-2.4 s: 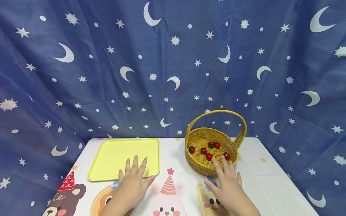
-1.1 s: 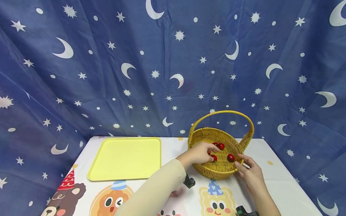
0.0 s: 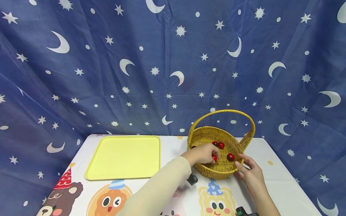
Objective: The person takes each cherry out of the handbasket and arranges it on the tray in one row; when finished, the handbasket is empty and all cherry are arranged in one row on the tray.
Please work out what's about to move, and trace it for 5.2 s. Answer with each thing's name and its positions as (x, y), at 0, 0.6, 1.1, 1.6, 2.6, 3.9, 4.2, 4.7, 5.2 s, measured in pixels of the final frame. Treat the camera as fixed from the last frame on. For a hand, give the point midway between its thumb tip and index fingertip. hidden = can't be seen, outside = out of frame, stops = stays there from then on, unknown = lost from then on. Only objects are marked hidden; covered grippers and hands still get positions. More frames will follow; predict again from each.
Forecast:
red cherry: (215, 158) (195, 151) (159, 148) (154, 151) hidden (154, 152) stops
red cherry: (207, 151) (207, 151) (207, 151) (207, 151) (207, 151) hidden (209, 155) (210, 153) (160, 152)
left hand: (215, 162) (197, 151) (161, 148) (155, 151) (180, 150) (207, 156) (207, 156) (211, 155) (163, 152)

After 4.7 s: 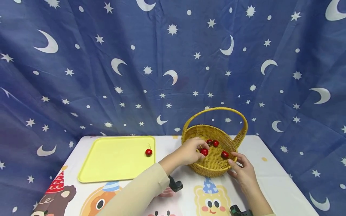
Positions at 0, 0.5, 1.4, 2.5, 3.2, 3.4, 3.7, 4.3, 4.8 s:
red cherry: (204, 152) (154, 152) (139, 152) stops
red cherry: (189, 148) (189, 148) (189, 148) (189, 148) (199, 153) (202, 154) (204, 158) (196, 153) (140, 149)
left hand: (206, 154) (157, 152) (141, 152) (197, 150) (201, 150) (201, 153) (202, 162) (198, 155) (144, 150)

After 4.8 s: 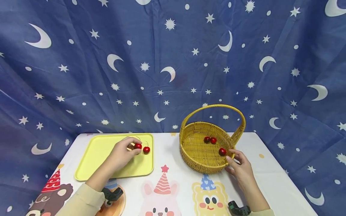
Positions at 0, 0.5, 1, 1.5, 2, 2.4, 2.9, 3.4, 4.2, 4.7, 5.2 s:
red cherry: (138, 146) (128, 150) stops
red cherry: (222, 152) (222, 152) (222, 152) (222, 152) (222, 152) (222, 152) (222, 152) (217, 156) (166, 160) (119, 148) (117, 150)
left hand: (141, 148) (131, 151) (130, 150) (132, 143) (184, 143) (214, 148) (221, 153) (215, 159) (168, 161) (122, 149) (119, 151)

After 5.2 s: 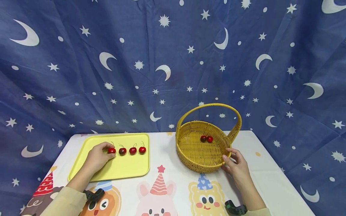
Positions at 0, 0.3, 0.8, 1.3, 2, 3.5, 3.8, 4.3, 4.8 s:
red cherry: (203, 139) (203, 139) (203, 139) (203, 139) (203, 139) (155, 151) (114, 151) (101, 152) (100, 152)
left hand: (114, 151) (114, 152) (123, 144) (187, 147) (206, 138) (158, 153) (119, 152) (103, 153) (103, 152)

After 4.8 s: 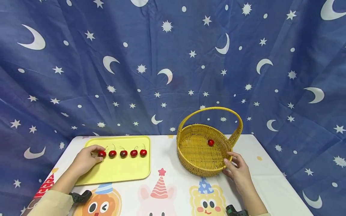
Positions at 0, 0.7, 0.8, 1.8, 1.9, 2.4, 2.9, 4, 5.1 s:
red cherry: (211, 143) (211, 143) (211, 143) (211, 143) (211, 143) (201, 145) (190, 147) (87, 156) (89, 157)
left hand: (104, 154) (133, 148) (144, 148) (209, 147) (210, 148) (205, 154) (194, 148) (86, 155) (86, 154)

